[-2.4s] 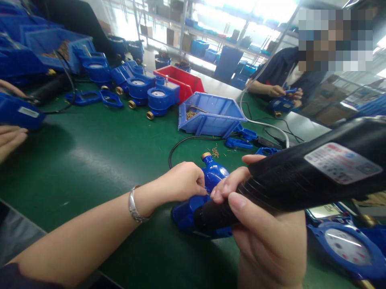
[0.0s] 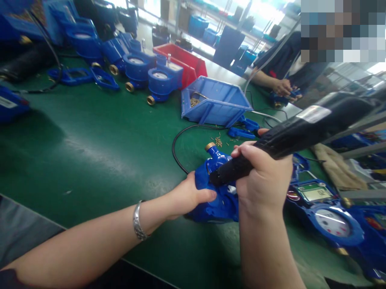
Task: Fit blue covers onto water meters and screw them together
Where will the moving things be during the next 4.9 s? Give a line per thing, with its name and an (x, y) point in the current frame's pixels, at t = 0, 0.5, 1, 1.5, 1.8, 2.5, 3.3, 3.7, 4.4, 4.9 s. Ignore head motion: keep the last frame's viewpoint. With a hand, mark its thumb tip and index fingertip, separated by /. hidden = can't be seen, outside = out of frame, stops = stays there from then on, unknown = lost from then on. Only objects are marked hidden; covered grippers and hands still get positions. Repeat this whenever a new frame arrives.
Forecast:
black electric screwdriver: (286, 141) outside (276, 207) (285, 221) stops
blue water meter: (216, 193) (218, 189) (218, 182) (215, 186) (215, 186) (222, 197) (231, 201) (230, 191) (230, 206) (230, 219)
left hand: (218, 196)/(212, 173) (218, 190)/(204, 174) (212, 178)/(195, 153) (269, 190)/(261, 164) (263, 197)/(248, 174) (240, 172)/(234, 173) (243, 193)/(240, 195) (274, 235)/(259, 199) (209, 253)/(202, 228) (192, 214)/(205, 231)
right hand: (242, 146)/(263, 136) outside/(373, 172) (268, 204)/(271, 200) (257, 227)/(249, 209) (232, 214)/(230, 187) (232, 203)/(218, 173) (245, 201)/(224, 174) (252, 196)/(228, 183) (257, 203)/(232, 182) (258, 217)/(231, 191)

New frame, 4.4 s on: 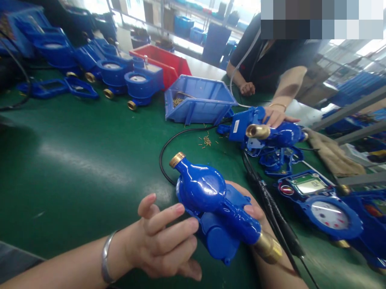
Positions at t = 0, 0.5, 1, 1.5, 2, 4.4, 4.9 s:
blue water meter: (216, 210) (213, 227) (208, 229) (171, 213) (175, 212) (177, 209) (179, 207)
left hand: (193, 266)/(184, 239) (171, 225)/(184, 244) (184, 230)/(207, 231) (169, 213)/(172, 194) (146, 262)/(157, 202) (177, 262)/(178, 211) (164, 248)/(169, 224)
right hand: (243, 205)/(219, 183) (242, 221)/(215, 193) (250, 209)/(205, 194) (177, 219)/(200, 163) (186, 203)/(198, 168) (153, 248)/(177, 207) (159, 251)/(179, 210)

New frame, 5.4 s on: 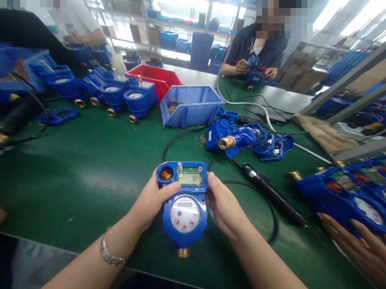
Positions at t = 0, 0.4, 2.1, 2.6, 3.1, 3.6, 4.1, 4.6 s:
blue water meter: (183, 202) (185, 201) (256, 241) (246, 235) (206, 213) (179, 206) (181, 201) (186, 198)
left hand: (181, 181)/(176, 166) (184, 182)/(178, 170) outside/(235, 234) (250, 287)/(240, 225) (199, 238)/(183, 185) (175, 202)/(175, 188) (166, 244)/(169, 201) (176, 237)/(189, 196)
right hand: (208, 171)/(196, 169) (197, 164)/(192, 166) unknown

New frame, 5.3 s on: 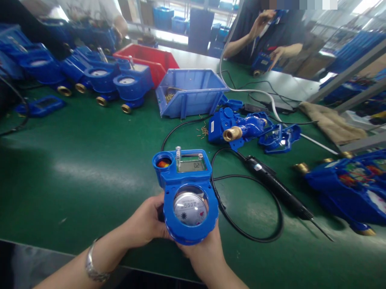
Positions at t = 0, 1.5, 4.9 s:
blue water meter: (187, 197) (187, 201) (140, 189)
left hand: (182, 239)/(189, 201) (170, 187)/(163, 167) (134, 187)/(132, 173)
right hand: (171, 228)/(188, 196) (211, 163)/(196, 162) unknown

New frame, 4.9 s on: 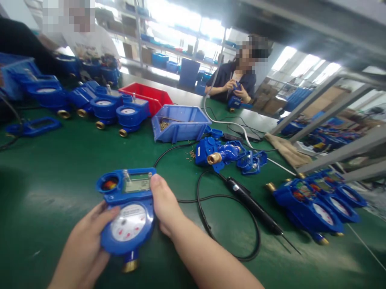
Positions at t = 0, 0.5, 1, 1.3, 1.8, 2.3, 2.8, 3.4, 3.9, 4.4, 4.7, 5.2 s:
blue water meter: (129, 210) (93, 155) (90, 150) stops
blue water meter: (216, 153) (216, 153) (220, 153) (219, 154) (221, 157) (204, 187) (194, 219) (192, 216) (185, 211) (180, 196) (180, 193) (173, 192)
small brass screw: hidden hidden hidden hidden hidden hidden hidden hidden hidden (191, 155) (190, 168) (182, 189)
left hand: (129, 205)/(126, 192) (89, 145)/(77, 152) (166, 137)/(155, 125) (214, 135)/(210, 138) (220, 145)/(214, 147) unknown

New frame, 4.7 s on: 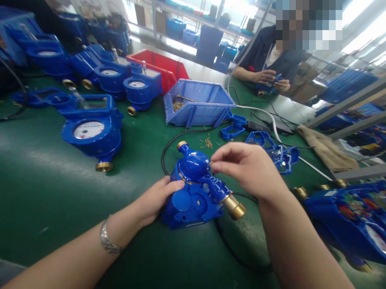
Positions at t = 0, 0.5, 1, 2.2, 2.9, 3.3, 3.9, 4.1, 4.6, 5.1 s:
blue water meter: (193, 191) (185, 189) (194, 192) (185, 193) (193, 192) stops
small brass screw: (209, 164) (197, 189) (184, 218) stops
small brass screw: hidden hidden hidden hidden hidden (208, 146) (229, 220) (223, 218) (219, 218) (217, 217)
left hand: (187, 182)/(189, 181) (186, 181)/(187, 183) (187, 179)/(188, 180) (181, 173)/(187, 178) (187, 181)/(191, 181) (185, 177)/(192, 180) (187, 183)/(190, 184) stops
right hand: (205, 164)/(208, 162) (183, 223)/(187, 223) (207, 151)/(209, 151) (179, 185)/(185, 189) (224, 149)/(221, 149) (210, 148)/(210, 151) (229, 213)/(232, 210) (224, 215)/(225, 209) (222, 213)/(222, 207) (217, 215)/(223, 206)

